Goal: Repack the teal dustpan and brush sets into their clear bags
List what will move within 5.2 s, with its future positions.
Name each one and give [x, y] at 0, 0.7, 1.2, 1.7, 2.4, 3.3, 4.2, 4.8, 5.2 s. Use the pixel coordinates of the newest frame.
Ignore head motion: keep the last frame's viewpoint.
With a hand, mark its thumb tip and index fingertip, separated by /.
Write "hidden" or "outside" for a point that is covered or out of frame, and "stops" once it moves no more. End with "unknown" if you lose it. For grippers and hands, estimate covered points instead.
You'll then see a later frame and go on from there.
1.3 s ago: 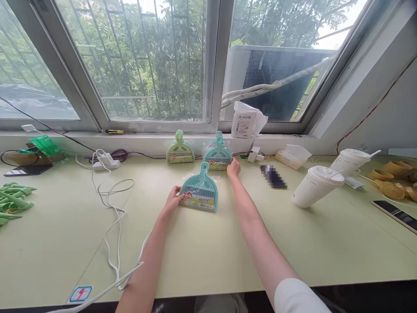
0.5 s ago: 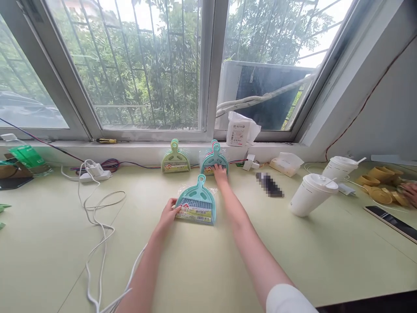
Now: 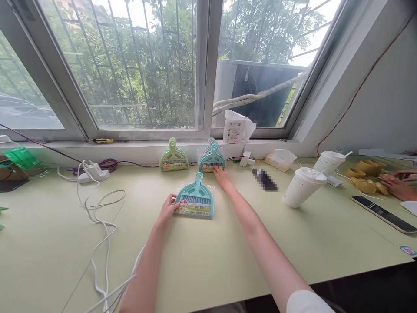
teal dustpan: [195, 197] [196, 198] [195, 189] [219, 204] [211, 193] [227, 194] [206, 199] [217, 214] [216, 212]
teal hand brush: [195, 197] [195, 196] [194, 186] [215, 199] [207, 190] [222, 190] [204, 197] [214, 212] [236, 207]
clear plastic bag: [195, 200] [196, 200] [197, 192] [222, 208] [213, 196] [158, 200] [156, 204] stops
colorful label card: [194, 208] [194, 208] [198, 203] [223, 220] [220, 204] [234, 199] [241, 196] [255, 189] [255, 189]
colorful label card: [210, 168] [210, 168] [218, 171] stops
left hand: [182, 201]/[178, 198] [183, 202]/[179, 198] [184, 204]/[177, 195] [207, 205]/[207, 199] [197, 195]/[201, 193] [164, 195]/[169, 196] [193, 197]/[195, 199] [206, 203]/[208, 206] [202, 200]/[206, 206]
right hand: [218, 174]/[212, 167] [219, 171]/[215, 162] [215, 194]/[217, 186] [227, 202]/[227, 188] [222, 199]/[223, 197] [234, 197]/[235, 193] [238, 193]/[235, 196] [219, 204]/[218, 204] [229, 196]/[223, 202]

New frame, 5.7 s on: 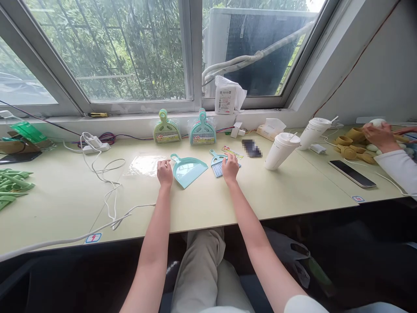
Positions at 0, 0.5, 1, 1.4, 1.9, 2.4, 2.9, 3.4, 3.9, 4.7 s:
teal dustpan: [188, 170] [188, 170] [188, 170] [187, 170] [203, 177] [211, 182] [214, 178] [211, 176] [206, 171] [188, 160]
teal hand brush: [220, 163] [219, 164] [216, 172] [223, 162] [209, 167] [213, 176] [212, 176] [210, 174] [206, 171] [187, 161]
colorful label card: [231, 152] [231, 152] [231, 152] [231, 152] [231, 152] [231, 152] [231, 152] [231, 152] [231, 152] [219, 158]
left hand: [168, 162]/[171, 161] [165, 163]/[169, 161] [171, 169]/[171, 170] [172, 168]/[172, 169] [194, 173]/[192, 176] [196, 174]/[198, 161] [194, 172]/[199, 167] [192, 173]/[198, 173] [204, 170]/[203, 163] [185, 164]/[180, 160]
right hand: [226, 159]/[225, 154] [222, 161]/[222, 156] [215, 171]/[215, 169] [224, 161]/[222, 160] [210, 166]/[210, 164] [211, 169]/[213, 170] [206, 171]/[208, 172] [205, 172]/[206, 173] [211, 160]/[211, 159] [212, 162]/[215, 157]

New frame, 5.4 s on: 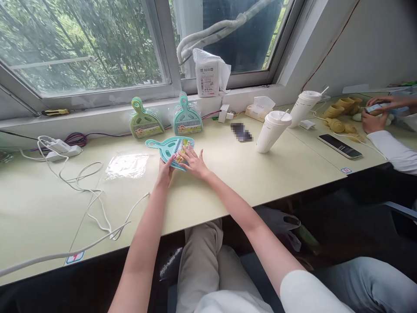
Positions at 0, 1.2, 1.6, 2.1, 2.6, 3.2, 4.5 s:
teal dustpan: [175, 151] [187, 147] [187, 151] [184, 158] [183, 156] [180, 154] [179, 146]
teal hand brush: [173, 150] [186, 147] [186, 150] [183, 157] [181, 156] [179, 153] [178, 145]
clear plastic bag: [127, 165] [124, 167] [155, 165] [142, 159] [144, 154] [149, 149] [173, 146]
colorful label card: [182, 152] [192, 151] [192, 153] [189, 157] [186, 158] [183, 158] [183, 152]
left hand: [174, 156]/[171, 151] [153, 169]/[146, 156] [159, 167]/[165, 164] [153, 167]/[155, 167] [153, 164]/[155, 164] [161, 159]/[165, 156] [180, 160]/[179, 151]
right hand: [179, 163]/[178, 153] [195, 154]/[197, 149] [195, 155]/[195, 150] [194, 159]/[193, 154] [191, 159]/[190, 154] [186, 160]/[187, 156] [187, 155]/[189, 151]

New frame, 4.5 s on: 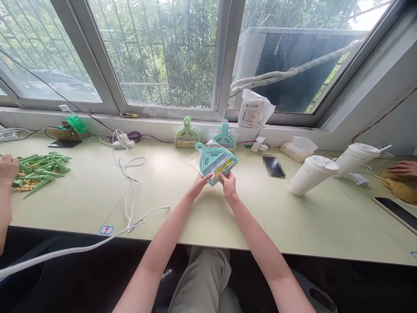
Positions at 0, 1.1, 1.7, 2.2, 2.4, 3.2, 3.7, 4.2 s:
clear plastic bag: [211, 161] [214, 158] [217, 162] [217, 161] [216, 162] [212, 168] [214, 171] [215, 165]
colorful label card: [222, 169] [223, 166] [222, 167] [222, 167] [221, 168] [214, 175] [215, 178] [215, 172]
left hand: [213, 174]/[212, 166] [207, 168]/[206, 163] [215, 174]/[214, 169] [216, 175]/[214, 170] [214, 173]/[210, 168] [206, 175]/[206, 171] [207, 176]/[209, 175] [204, 175]/[203, 170]
right hand: [219, 172]/[221, 169] [222, 170]/[224, 166] [221, 172]/[223, 168] [222, 171]/[223, 168] [220, 171]/[221, 168] [229, 169]/[227, 169] [227, 171]/[230, 165] [230, 170]/[236, 164]

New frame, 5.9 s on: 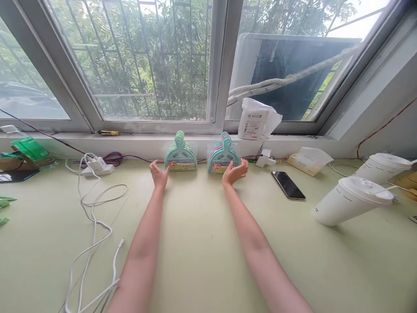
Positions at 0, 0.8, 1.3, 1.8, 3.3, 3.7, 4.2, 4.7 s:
teal dustpan: [223, 157] [226, 163] [217, 209] [214, 198] hidden [225, 217] [237, 228] [240, 237]
teal hand brush: [223, 157] [226, 162] [217, 207] [212, 196] hidden [223, 214] [226, 224] [229, 224]
clear plastic bag: [223, 159] [226, 164] [216, 208] [211, 197] [168, 193] stops
colorful label card: [220, 169] [227, 172] [219, 218] [218, 206] [234, 202] [280, 194] stops
left hand: [168, 168]/[158, 161] [187, 198]/[182, 191] [210, 211]/[210, 202] [199, 204]/[205, 197] unknown
right hand: [231, 164]/[238, 160] [247, 170]/[245, 169] [240, 210]/[239, 205] [237, 212]/[231, 214] [243, 205]/[240, 211] [260, 201]/[246, 205] [233, 217]/[231, 212] [240, 210]/[239, 220]

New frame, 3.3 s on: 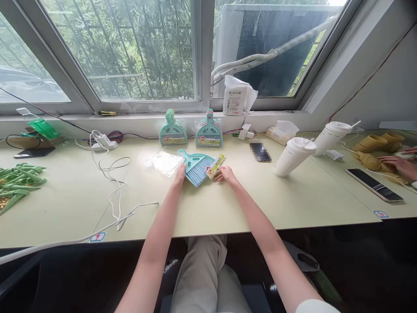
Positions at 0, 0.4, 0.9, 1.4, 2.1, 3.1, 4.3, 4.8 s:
teal dustpan: hidden [205, 173] [212, 178] [214, 184] [196, 177] [196, 177] [196, 177] [200, 176]
teal hand brush: hidden [205, 173] [207, 179] [209, 179] [233, 175] [241, 177] [233, 175] [233, 172]
colorful label card: [216, 166] [251, 158] stops
right hand: [218, 164]/[216, 169] [228, 159]/[221, 164] [208, 169]/[208, 168] [214, 166]/[214, 173] [227, 157]/[224, 159] [215, 148]/[209, 144] [227, 166]/[231, 165] [229, 164]/[230, 162]

